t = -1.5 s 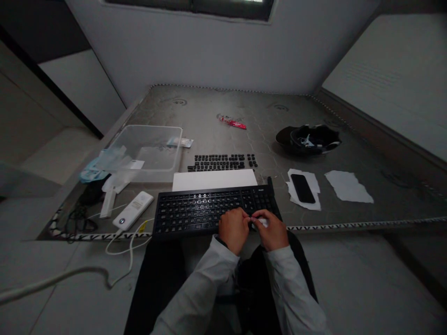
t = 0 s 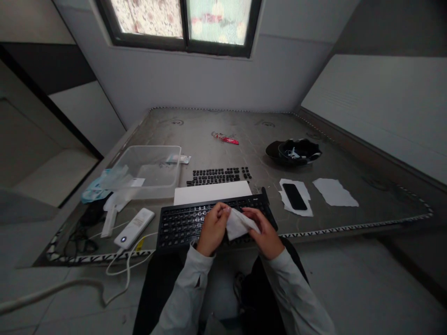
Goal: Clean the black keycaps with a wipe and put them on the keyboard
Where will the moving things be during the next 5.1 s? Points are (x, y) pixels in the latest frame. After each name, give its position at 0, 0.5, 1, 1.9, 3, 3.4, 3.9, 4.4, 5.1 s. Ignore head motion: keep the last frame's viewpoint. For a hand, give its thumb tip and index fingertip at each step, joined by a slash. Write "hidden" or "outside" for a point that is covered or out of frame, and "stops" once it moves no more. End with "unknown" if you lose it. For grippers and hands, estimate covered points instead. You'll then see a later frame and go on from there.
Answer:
white wipe: (239, 224) (216, 215) (210, 210) (210, 211) (210, 198) (217, 205) (224, 213) (216, 210) (223, 208)
black keycap: hidden hidden (250, 182) (252, 169) hidden hidden hidden hidden hidden
left hand: (230, 209)/(232, 213) (211, 200)/(213, 201) (208, 198)/(206, 197) (203, 197)/(203, 196) (207, 197)/(206, 195) (212, 198)/(217, 196) (214, 199)/(215, 200) (211, 199)/(212, 197) (220, 204)/(218, 199)
right hand: (245, 227)/(244, 210) (257, 196)/(252, 198) (251, 185)/(249, 182) (252, 171)/(251, 170) (218, 199)/(214, 197) (219, 196)/(212, 189) (218, 198)/(213, 191) (216, 205)/(213, 197) (219, 199)/(221, 201)

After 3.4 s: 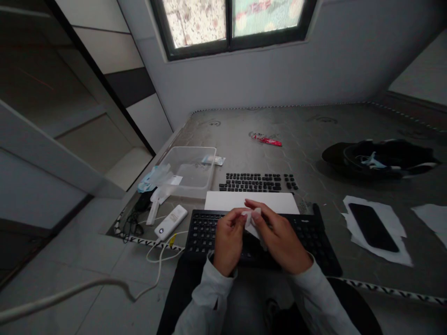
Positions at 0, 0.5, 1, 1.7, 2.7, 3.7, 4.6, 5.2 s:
white wipe: (252, 223) (261, 237) (250, 230) (260, 230) (242, 232) (243, 230) (256, 232) (253, 231)
left hand: (247, 214)/(253, 211) (248, 217)/(250, 217) (245, 215)/(247, 212) (256, 223)/(254, 216) (242, 213)/(243, 211) (240, 211)/(242, 208) (244, 213)/(247, 209) (241, 213)/(244, 210)
right hand: (255, 214)/(247, 202) (254, 215)/(248, 204) (250, 223)/(247, 211) (255, 216)/(257, 218) (247, 221)/(242, 211) (246, 217)/(241, 209) (252, 213)/(250, 209) (253, 211)/(251, 208)

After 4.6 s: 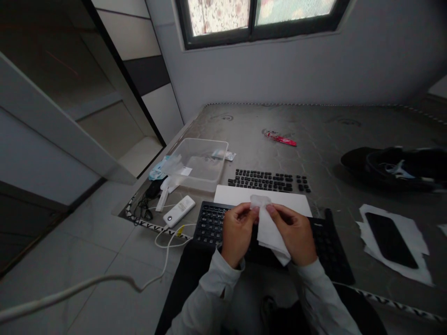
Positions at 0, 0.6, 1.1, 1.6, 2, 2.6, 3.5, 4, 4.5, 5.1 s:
white wipe: (270, 229) (267, 227) (267, 229) (270, 225) (259, 231) (284, 240) (346, 250) (340, 255) stops
left hand: (260, 208)/(261, 205) (255, 208)/(259, 206) (261, 214)/(264, 205) (260, 210)/(254, 208) (256, 208)/(250, 204) (262, 210)/(261, 203) (295, 253)/(296, 254) (296, 256)/(295, 256) stops
right hand: (267, 209)/(264, 206) (268, 207)/(265, 205) (269, 208)/(265, 205) (274, 205)/(270, 205) (266, 215)/(266, 214) (273, 212)/(267, 205) (337, 218)/(332, 214) (327, 221)/(320, 219) stops

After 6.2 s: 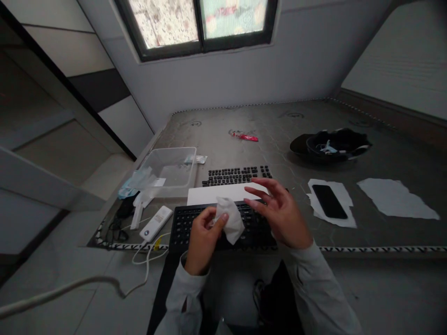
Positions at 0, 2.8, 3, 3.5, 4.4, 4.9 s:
white wipe: (230, 220) (220, 217) (220, 218) (220, 213) (222, 207) (229, 210)
black keycap: hidden hidden hidden (267, 180) (231, 214) hidden
left hand: (228, 217)/(228, 215) (213, 210)/(217, 208) (211, 207)/(211, 202) (209, 204)/(209, 204) (220, 216)/(213, 203) (221, 212)/(222, 201)
right hand: (254, 202)/(256, 185) (287, 164)/(283, 168) (274, 175)/(276, 177) (266, 183)/(267, 183) (234, 213)/(235, 214) (234, 213)/(234, 213)

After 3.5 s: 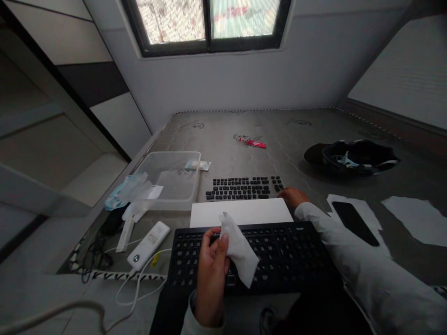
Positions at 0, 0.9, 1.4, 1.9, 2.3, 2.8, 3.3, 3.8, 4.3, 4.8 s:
white wipe: (240, 249) (245, 243) (257, 251) (261, 265) (254, 263) (253, 263) (255, 264) (257, 268) stops
black keycap: (281, 195) (260, 258) hidden hidden hidden hidden hidden hidden hidden hidden
left hand: (225, 237)/(222, 232) (245, 261)/(230, 234) (250, 260)/(245, 235) (259, 261)/(256, 251) (255, 260)/(255, 246) (249, 257)/(251, 246) (247, 254)/(250, 241) (250, 255)/(249, 249) (254, 260)/(257, 255) (247, 260)/(253, 254)
right hand: (280, 198)/(280, 198) (268, 258)/(266, 257) (263, 254)/(260, 251) (262, 257)/(258, 254) (266, 258)/(262, 244) (263, 254)/(260, 255) (263, 257)/(257, 258) (258, 260)/(248, 247) (261, 258)/(251, 249) (261, 254)/(251, 252)

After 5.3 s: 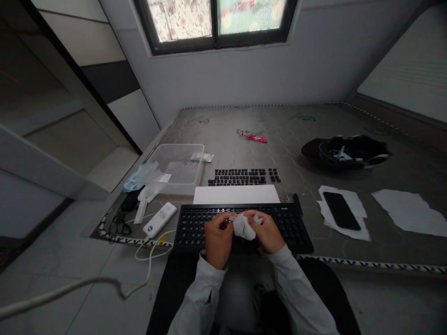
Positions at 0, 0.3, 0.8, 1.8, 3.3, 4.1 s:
left hand: (234, 222)/(239, 216) (235, 220)/(237, 214) (236, 220)/(238, 214) (235, 222)/(242, 214) (228, 223)/(234, 218) (232, 221)/(229, 214)

